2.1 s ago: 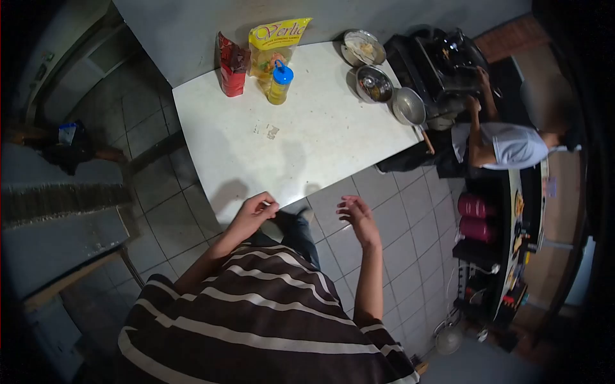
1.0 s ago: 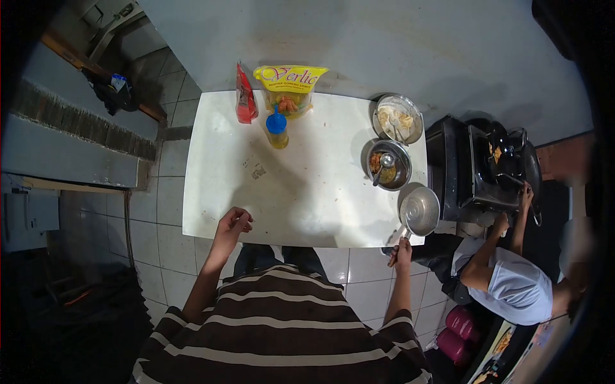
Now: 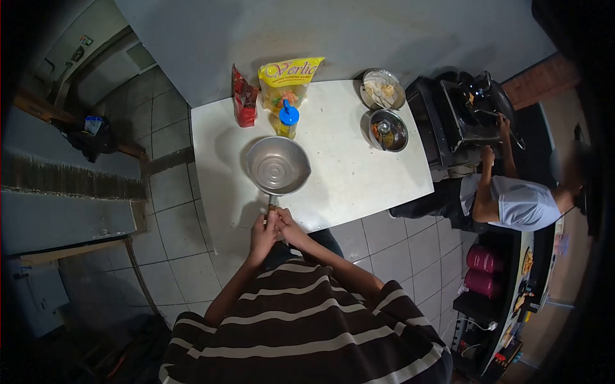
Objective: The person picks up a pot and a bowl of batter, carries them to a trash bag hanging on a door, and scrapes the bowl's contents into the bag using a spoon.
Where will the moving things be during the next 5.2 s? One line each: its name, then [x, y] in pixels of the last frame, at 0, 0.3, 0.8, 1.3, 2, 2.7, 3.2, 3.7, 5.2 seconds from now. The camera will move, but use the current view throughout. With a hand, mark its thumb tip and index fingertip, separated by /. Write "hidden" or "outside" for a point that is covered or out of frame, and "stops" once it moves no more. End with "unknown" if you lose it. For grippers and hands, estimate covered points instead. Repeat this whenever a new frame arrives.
metal saucepan with wooden handle: [278, 166] [285, 174] [316, 155] [318, 158] [325, 145] [313, 147] [298, 146] [290, 150] [291, 153]
steel bowl of batter: [382, 91] [382, 91] [382, 91] [392, 87] [373, 88] [338, 112] stops
batter-coated metal spoon: [382, 99] [382, 99] [382, 99] [382, 99] [382, 99] [371, 105] [359, 107] [363, 104] [375, 102]
left hand: [273, 213]/[274, 219] [276, 231]/[274, 238] [289, 224]/[289, 236] [289, 228]/[292, 239] [293, 219]/[295, 229] [291, 221]/[293, 230] [292, 217]/[296, 226] stops
right hand: [277, 213]/[274, 209] [310, 206]/[304, 209] [375, 115]/[366, 113] [371, 95]/[368, 94] [363, 103]/[368, 103] [377, 109]/[379, 106] [367, 114]/[364, 105] [369, 120]/[369, 110] [381, 111]/[376, 108]

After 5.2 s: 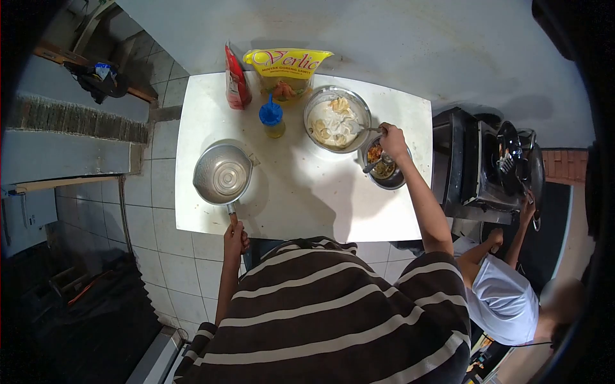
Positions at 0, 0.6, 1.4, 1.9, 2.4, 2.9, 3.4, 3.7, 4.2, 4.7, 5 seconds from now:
metal saucepan with wooden handle: [223, 175] [225, 178] [229, 180] [230, 179] [229, 180] [218, 187] [164, 226] [142, 243] [117, 223] [115, 200] [109, 222]
steel bowl of batter: [337, 119] [337, 119] [337, 119] [337, 120] [333, 144] [323, 179] [276, 195] [253, 193] [249, 201] [246, 198] [229, 205]
batter-coated metal spoon: [366, 128] [364, 130] [288, 207] stops
left hand: [241, 222]/[242, 230] [246, 225]/[249, 228] [249, 227]/[251, 229] [245, 228]/[246, 230] [245, 226]/[246, 228] [240, 222]/[241, 230] [201, 253]/[205, 262] [174, 266]/[175, 275] [142, 247]/[143, 253] [143, 226]/[143, 233] [137, 242]/[138, 247]
right hand: [384, 134]/[380, 129] [381, 131]/[376, 125] [338, 154]/[339, 155] [343, 143]/[340, 142] [343, 168]/[343, 163] [339, 202]/[338, 196] [299, 215]/[296, 209] [271, 223]/[267, 215] [254, 237]/[261, 224] [250, 238]/[272, 225] [237, 244]/[256, 232]

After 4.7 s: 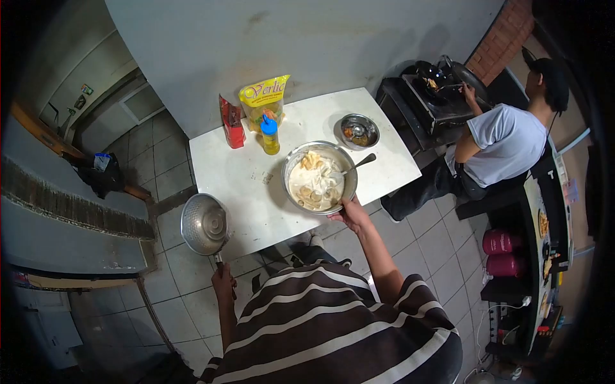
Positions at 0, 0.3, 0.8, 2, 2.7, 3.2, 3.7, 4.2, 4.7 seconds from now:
metal saucepan with wooden handle: [205, 225] [196, 251] [177, 279] [96, 155] [92, 96] [92, 86] [87, 89] [92, 107] [92, 107]
steel bowl of batter: [320, 179] [307, 195] [261, 210] [136, 157] [124, 102] [116, 87] [112, 88] [114, 89] [116, 95]
left hand: [227, 264]/[228, 272] [223, 287]/[224, 295] [201, 313]/[205, 320] [90, 183]/[92, 189] [90, 106]/[90, 112] [89, 95]/[90, 100] [84, 102]/[86, 107] [76, 157]/[74, 160] [83, 251]/[82, 253]
right hand: [340, 198]/[345, 187] [330, 214]/[335, 204] [280, 226]/[278, 221] [137, 165]/[141, 162] [123, 97]/[128, 97] [112, 84]/[116, 84] [105, 91]/[109, 91] [109, 94]/[112, 97] [94, 170]/[98, 172]

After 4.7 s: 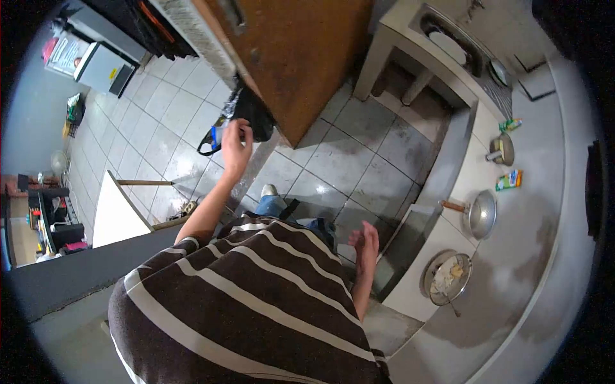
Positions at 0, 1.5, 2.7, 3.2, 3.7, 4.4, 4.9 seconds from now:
steel bowl of batter: [449, 278] [449, 278] [449, 278] [449, 278] [458, 274] [334, 200] [205, 191]
batter-coated metal spoon: [452, 305] [452, 305] [452, 305] [452, 305] [452, 305] [452, 305] [272, 172]
black plastic trash bag: [245, 117] [211, 105] [251, 101] stops
left hand: [248, 130]/[246, 124] [183, 123]/[185, 127] [236, 123]/[236, 108] [477, 280]/[465, 265] [468, 272]/[470, 252] [282, 228]/[292, 204] [167, 227]/[167, 206]
right hand: [369, 229]/[365, 224] [238, 113]/[234, 111] [437, 290]/[443, 286] [461, 313]/[450, 310] [458, 302]/[447, 297] [451, 271]/[433, 243] [220, 187]/[235, 197]

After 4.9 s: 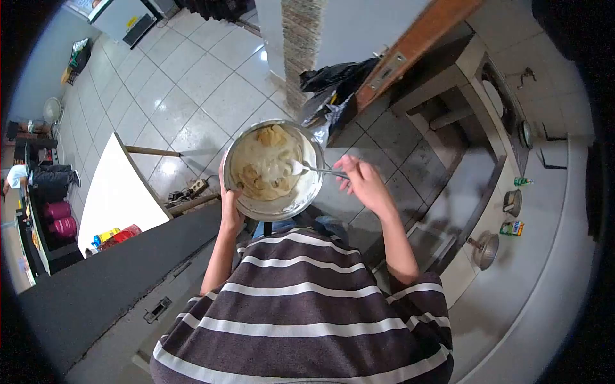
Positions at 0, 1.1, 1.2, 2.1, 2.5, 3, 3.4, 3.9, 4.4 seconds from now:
steel bowl of batter: [272, 170] [262, 172] [267, 165] [288, 145] [279, 135] [282, 138] [278, 148] [274, 154] [268, 154]
batter-coated metal spoon: [322, 171] [297, 168] [302, 164] [306, 117] [307, 136] [299, 160] [299, 172] [301, 172] [296, 167]
black plastic trash bag: [332, 96] [311, 105] [323, 104] stops
left hand: [235, 191]/[233, 172] [228, 188]/[226, 163] [233, 179]/[232, 154] [257, 155]/[254, 128] [248, 150]/[241, 127] [257, 144]/[242, 127] [251, 154]/[240, 139] [250, 161]/[237, 144] [240, 165]/[230, 150]
right hand: [346, 158]/[341, 171] [299, 124]/[304, 133] [304, 148]/[313, 156] [327, 129]/[326, 122] [331, 147]/[328, 142] [310, 158]/[312, 164] [308, 170]/[309, 178] [312, 172]/[313, 181] [315, 177]/[312, 174]

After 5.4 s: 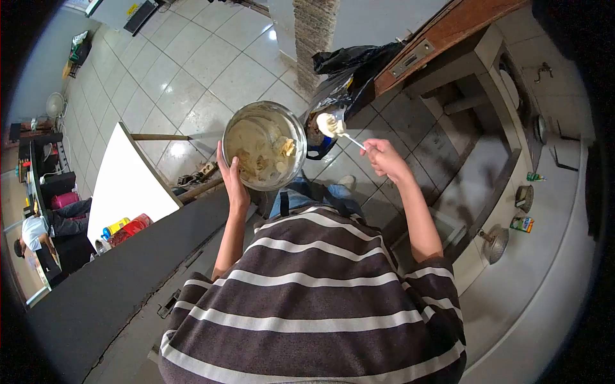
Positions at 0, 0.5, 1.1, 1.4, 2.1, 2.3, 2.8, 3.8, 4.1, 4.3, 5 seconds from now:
steel bowl of batter: [264, 146] [262, 143] [267, 140] [284, 133] [294, 117] [294, 119] [285, 123] [260, 128] [260, 128] [264, 127] [285, 125]
batter-coated metal spoon: [349, 137] [333, 119] [340, 124] [323, 121] [313, 148] [315, 151] [324, 139] [341, 125] [332, 118] [335, 118] [323, 120]
left hand: [237, 159]/[224, 143] [233, 158]/[220, 142] [237, 155]/[224, 137] [258, 143]/[242, 120] [268, 125]/[250, 107] [264, 128]/[250, 111] [256, 133]/[242, 117] [231, 143]/[217, 131] [231, 144]/[217, 131] [237, 142]/[220, 128] [250, 136]/[238, 119]
right hand: [365, 145]/[364, 156] [344, 138]/[345, 131] [356, 144]/[355, 138] [352, 142]/[348, 131] [328, 149]/[328, 159] [328, 151]/[328, 161] [338, 141]/[337, 151] [351, 130]/[352, 133] [343, 132]/[343, 127] [352, 134]/[352, 127] [348, 140]/[346, 134]

